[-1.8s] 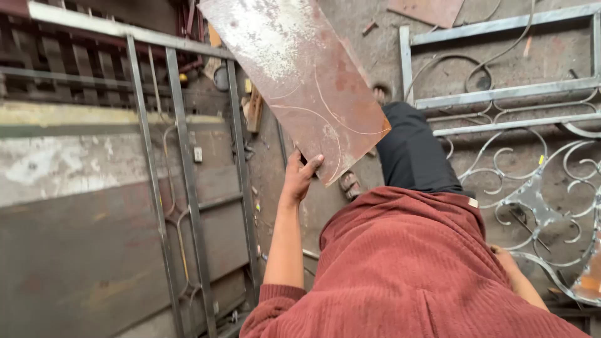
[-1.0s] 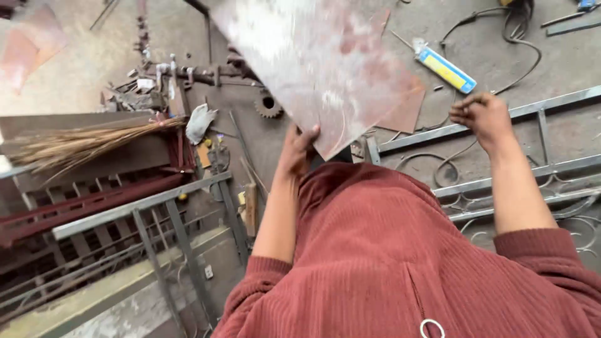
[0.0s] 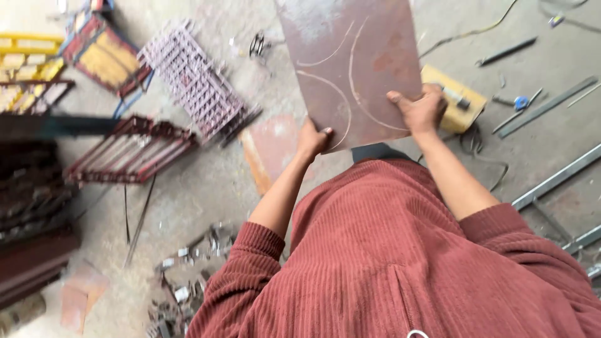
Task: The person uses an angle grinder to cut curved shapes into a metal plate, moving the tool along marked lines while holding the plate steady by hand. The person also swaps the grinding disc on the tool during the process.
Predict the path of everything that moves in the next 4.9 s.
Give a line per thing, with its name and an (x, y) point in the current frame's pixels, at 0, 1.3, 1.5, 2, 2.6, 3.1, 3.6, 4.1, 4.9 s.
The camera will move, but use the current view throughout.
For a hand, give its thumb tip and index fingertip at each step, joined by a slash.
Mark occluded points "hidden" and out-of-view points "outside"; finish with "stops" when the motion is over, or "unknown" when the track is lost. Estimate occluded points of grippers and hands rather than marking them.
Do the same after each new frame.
rusty metal plate with curved chalk lines: (349, 52) (276, 89) (298, 110) (320, 109) (333, 23) (320, 22) (323, 18) (332, 16) outside
red angle grinder: hidden (423, 92) (423, 92) (423, 92) (413, 48) (396, 27) (459, 8) outside outside
left hand: (330, 129)/(317, 116) (263, 169)/(267, 165) (265, 171)/(270, 164) (309, 176)/(313, 171) (339, 81)/(337, 78) (345, 86)/(340, 90) (354, 72)/(335, 74) (360, 68)/(353, 75) (442, 26)/(438, 32)
right hand: (387, 96)/(408, 92) (293, 163)/(317, 171) (312, 162)/(331, 156) (359, 127)/(371, 135) outside (374, 32)/(382, 12) (450, 50)/(488, 16) (448, 40)/(467, 25) outside

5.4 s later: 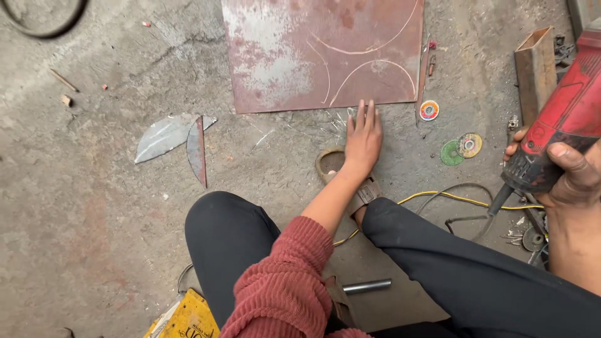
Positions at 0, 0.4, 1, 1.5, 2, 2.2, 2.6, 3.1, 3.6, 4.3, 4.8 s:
rusty metal plate with curved chalk lines: (324, 49) (319, 51) (318, 52) (310, 60) (295, 91) (295, 91) (295, 91) (289, 90) (281, 87) (277, 87) (275, 90)
red angle grinder: (568, 108) (565, 107) (566, 137) (592, 129) (504, 98) (504, 86) (466, 102) (453, 136) (437, 143) stops
left hand: (373, 130)/(375, 110) (358, 132)/(357, 123) (262, 98)/(225, 86) (243, 110)/(213, 102) (441, 180)/(436, 121) (436, 174)/(431, 131) (427, 174)/(424, 151) (267, 113)/(261, 94) (257, 110)/(248, 87) stops
right hand: (554, 156)/(535, 142) (552, 159)/(534, 141) (572, 166)/(542, 153) outside/(552, 150) (507, 94)/(493, 66) (510, 84)/(493, 57) (465, 95)/(456, 72) (439, 140)/(444, 121) (422, 145)/(430, 119) (421, 144)/(430, 115) (421, 141)/(433, 111)

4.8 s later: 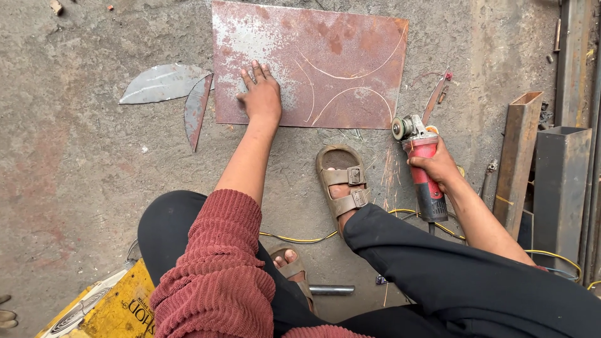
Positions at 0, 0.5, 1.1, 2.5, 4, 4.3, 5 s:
rusty metal plate with curved chalk lines: (307, 69) (302, 70) (301, 75) (299, 72) (293, 77) stops
red angle grinder: (424, 162) (424, 164) (423, 164) (425, 163) (427, 165) (427, 172) (437, 156)
left hand: (264, 89)/(261, 63) (266, 97)/(262, 64) (267, 100)/(263, 66) (268, 98)/(262, 66) stops
right hand: (411, 162)/(425, 137) (411, 162)/(424, 138) (410, 162)/(424, 139) (412, 163)/(424, 140) (414, 166)/(426, 143) (413, 173)/(425, 148) (424, 159)/(438, 124)

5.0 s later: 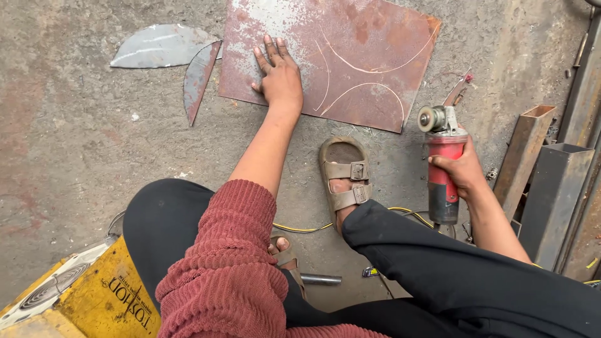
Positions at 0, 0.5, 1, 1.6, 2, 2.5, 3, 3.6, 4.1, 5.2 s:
rusty metal plate with curved chalk lines: (326, 59) (326, 57) (327, 56) (328, 54) (327, 54) (327, 52) (326, 51) (327, 50) (324, 50) (323, 47)
red angle grinder: (445, 160) (433, 165) (437, 161) (436, 159) (439, 154) (441, 151) (443, 146) (450, 140) (450, 137) (456, 126)
right hand: (433, 161)/(451, 126) (420, 165)/(434, 141) (423, 158)/(439, 127) (422, 158)/(440, 127) (425, 154)/(442, 126) (427, 152)/(446, 119) (429, 149)/(448, 110) (434, 144)/(456, 103) (434, 143)/(451, 98) (441, 133)/(458, 85)

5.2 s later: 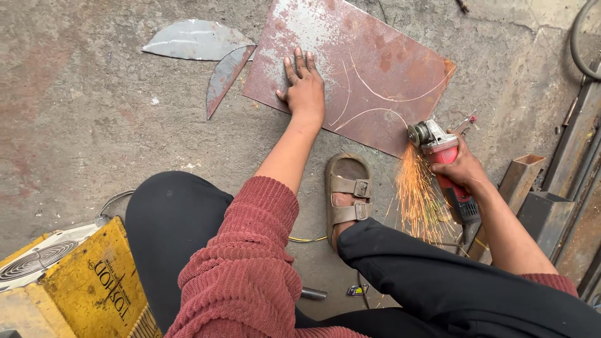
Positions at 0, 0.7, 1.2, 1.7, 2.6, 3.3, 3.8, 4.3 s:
red angle grinder: (447, 165) (455, 155) (457, 150) (458, 149) (459, 140) (458, 133) (458, 126) (461, 122)
left hand: (307, 87)/(308, 53) (309, 85)/(309, 52) (309, 87)/(310, 50) (311, 82)/(311, 48) (312, 84)/(312, 47) (309, 79)/(316, 44) (310, 74)/(318, 41) (314, 70)/(320, 38)
right hand: (434, 170)/(452, 130) (439, 163)/(459, 122) (442, 159)/(456, 114) (440, 159)/(458, 112) (443, 151)/(458, 105) (443, 145)/(452, 97) (443, 140)/(451, 90) (445, 137)/(454, 83)

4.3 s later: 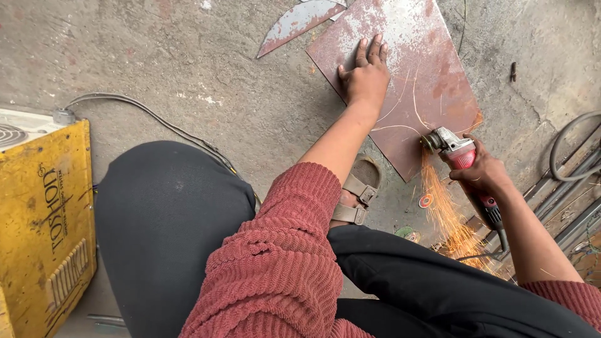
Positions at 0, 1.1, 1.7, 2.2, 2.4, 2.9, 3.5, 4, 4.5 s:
red angle grinder: (468, 169) (469, 161) (466, 217) (440, 223) (439, 221) (438, 216) (439, 215) (444, 209) (448, 206)
left hand: (368, 71)/(385, 44) (375, 70)/(393, 44) (376, 77)/(382, 54) (364, 78)/(370, 50) (362, 79)/(370, 49) (360, 84)/(370, 53) (362, 82)/(370, 54) (366, 79)/(373, 50) (367, 79)/(374, 49)
right hand: (451, 177)/(471, 134) (454, 172)/(468, 125) (456, 214)/(463, 199) (432, 215)/(444, 201) (430, 214)/(444, 200) (427, 210)/(445, 194) (430, 211)/(445, 197) (432, 204)/(450, 191) (435, 203)/(451, 185)

